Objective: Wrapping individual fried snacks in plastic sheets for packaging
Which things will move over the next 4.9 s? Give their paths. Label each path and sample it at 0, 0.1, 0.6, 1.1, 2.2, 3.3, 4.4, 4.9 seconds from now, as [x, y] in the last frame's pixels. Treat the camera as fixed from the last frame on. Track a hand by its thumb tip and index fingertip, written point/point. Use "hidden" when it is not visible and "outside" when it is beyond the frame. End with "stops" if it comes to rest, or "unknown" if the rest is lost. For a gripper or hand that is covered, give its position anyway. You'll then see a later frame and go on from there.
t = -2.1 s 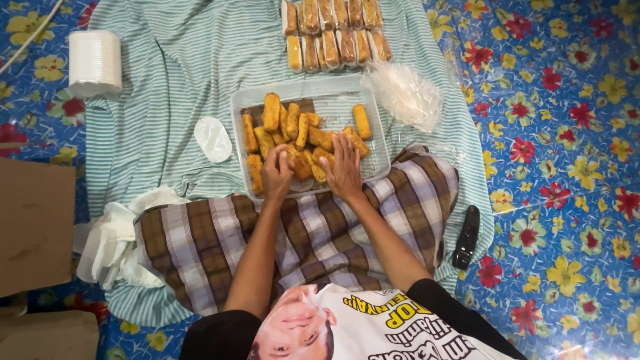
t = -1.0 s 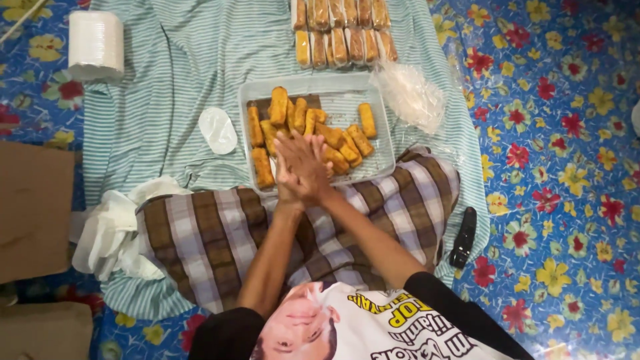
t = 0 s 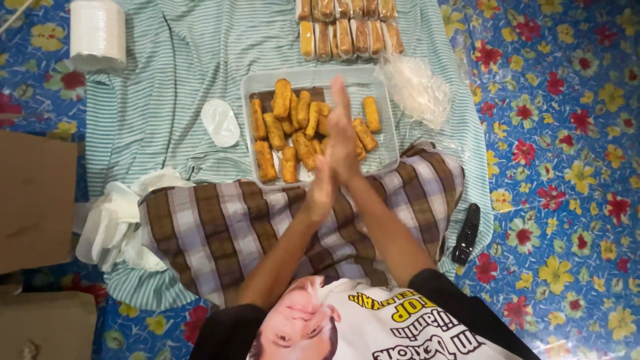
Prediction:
white oval paper liner: hidden hidden hidden hidden hidden [185, 136] [300, 131] [326, 147]
left hand: [319, 155]/[338, 131] [341, 168]/[357, 136] [310, 137]/[311, 102] [375, 184]/[368, 131] [158, 158]/[165, 166] [188, 144]/[185, 148] [296, 145]/[291, 141] [321, 159]/[313, 150]
right hand: [337, 115]/[341, 78] [362, 95]/[362, 70] [310, 184]/[324, 136] [375, 115]/[358, 91] [293, 220]/[285, 195] [290, 222]/[282, 197] [313, 191]/[312, 173] [328, 154]/[332, 146]

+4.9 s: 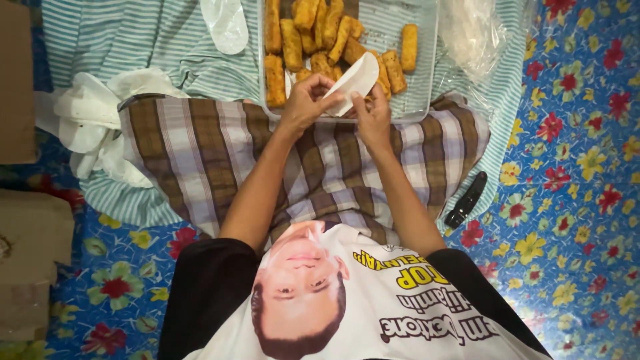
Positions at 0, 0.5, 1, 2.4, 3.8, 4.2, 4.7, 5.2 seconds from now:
white oval paper liner: [352, 84] [324, 80] [318, 74] [326, 68] [324, 69] [323, 71] [327, 76] [338, 82]
golden fried snack stick: [409, 47] [409, 47] [408, 38] [401, 34] [332, 77] [331, 78] [332, 79] [343, 91]
left hand: [344, 97]/[335, 84] [325, 82]/[321, 71] [319, 75]/[314, 60] [320, 67]/[319, 52] [321, 72]/[326, 54] [323, 73]/[326, 57] [330, 82]/[326, 60] [341, 98]/[337, 71]
right hand: [353, 92]/[359, 84] [353, 73]/[355, 66] [392, 52]/[410, 33] [397, 42]/[405, 25] [326, 72]/[330, 54] [325, 71]/[335, 56] [353, 64]/[357, 50] [365, 70]/[341, 71]

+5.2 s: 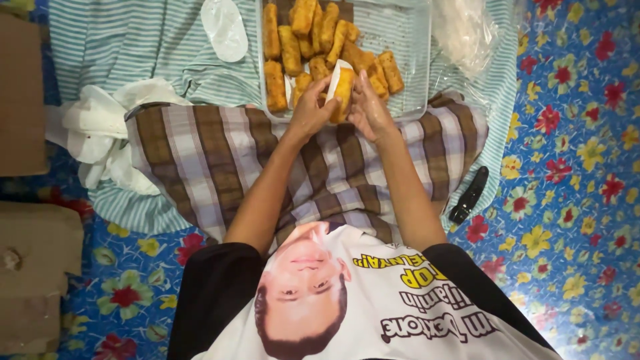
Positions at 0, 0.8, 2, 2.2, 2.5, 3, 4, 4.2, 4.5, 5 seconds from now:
white oval paper liner: [337, 84] [342, 74] [318, 67] [339, 62] [354, 53] [351, 49] [342, 63] stops
golden fried snack stick: [342, 93] [342, 82] [315, 71] [336, 66] [351, 57] [347, 52] [345, 64] stops
left hand: [341, 100]/[336, 74] [338, 101]/[332, 79] [313, 86]/[309, 71] [330, 82]/[328, 62] [343, 72]/[343, 56] [343, 63]/[340, 53] [310, 69]/[306, 59] [311, 69]/[307, 63] [312, 70]/[311, 68] [311, 71]/[311, 70]
right hand: [363, 71]/[340, 73] [367, 76]/[344, 76] [419, 111]/[400, 101] [419, 112]/[400, 100] [416, 113]/[399, 99] [416, 112]/[400, 99] [408, 112]/[395, 98] [410, 103]/[408, 88] [454, 53]/[459, 41] [447, 42]/[466, 30]

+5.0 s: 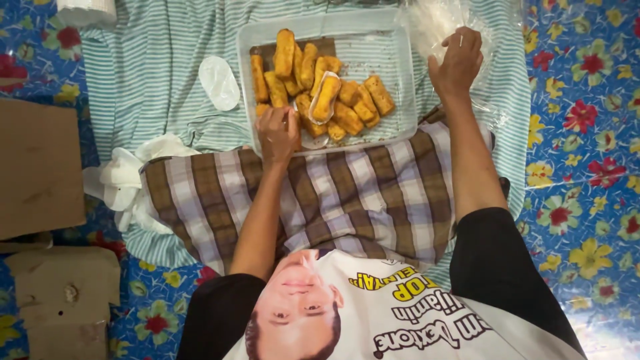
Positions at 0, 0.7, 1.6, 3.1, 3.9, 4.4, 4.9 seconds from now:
clear plastic wrapping sheet: hidden hidden [447, 57] [333, 135] [330, 144] [332, 152] [333, 157]
left hand: [291, 111]/[291, 110] [292, 112]/[292, 112] [292, 111]/[292, 112] [318, 131]/[320, 122] [314, 150]/[327, 147] [319, 161]/[327, 153] [324, 167]/[329, 158]
right hand: [431, 58]/[446, 45] [445, 52]/[451, 51] [446, 40]/[451, 40] [340, 147]/[340, 135] [343, 156]/[342, 144] [343, 164]/[341, 152] [343, 167]/[341, 154]

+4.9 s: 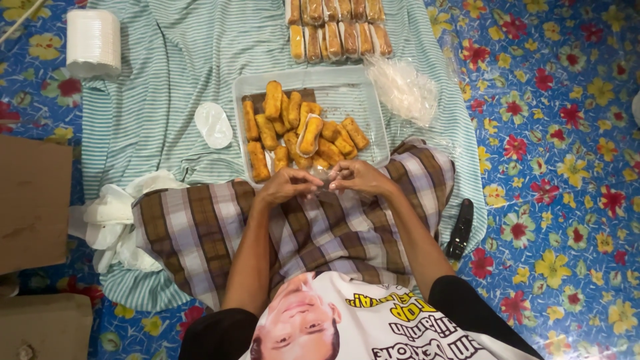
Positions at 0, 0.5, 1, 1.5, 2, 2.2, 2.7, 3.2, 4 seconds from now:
clear plastic wrapping sheet: [323, 180] [335, 178] [338, 180] [338, 175] [335, 169] [334, 167] stops
left hand: [315, 189]/[319, 181] [312, 183]/[317, 172] [310, 180]/[315, 169] [310, 179]/[313, 169] [310, 174]/[312, 163] stops
right hand: [332, 187]/[329, 177] [353, 176]/[353, 168] [357, 175]/[356, 167] [365, 163]/[365, 155] [353, 173]/[356, 155] [350, 179]/[350, 161] [361, 174]/[362, 159] [353, 181]/[354, 163] [359, 177]/[358, 171]

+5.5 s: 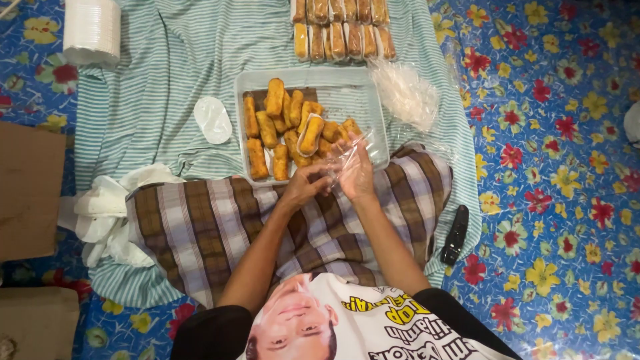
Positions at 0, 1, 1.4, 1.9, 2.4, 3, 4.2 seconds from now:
clear plastic wrapping sheet: [345, 160] [344, 161] [341, 165] [350, 164] [349, 166] [365, 163] [374, 162]
left hand: [333, 180]/[336, 165] [336, 181]/[336, 159] [336, 182]/[337, 166] [336, 183]/[339, 173] [334, 182]/[336, 162] [318, 164]/[318, 155] [279, 133]/[273, 126]
right hand: [363, 142]/[351, 132] [360, 147]/[347, 137] [354, 149]/[344, 140] [359, 148]/[348, 140] [363, 148]/[352, 140] [380, 144]/[370, 137] [386, 144]/[372, 134]

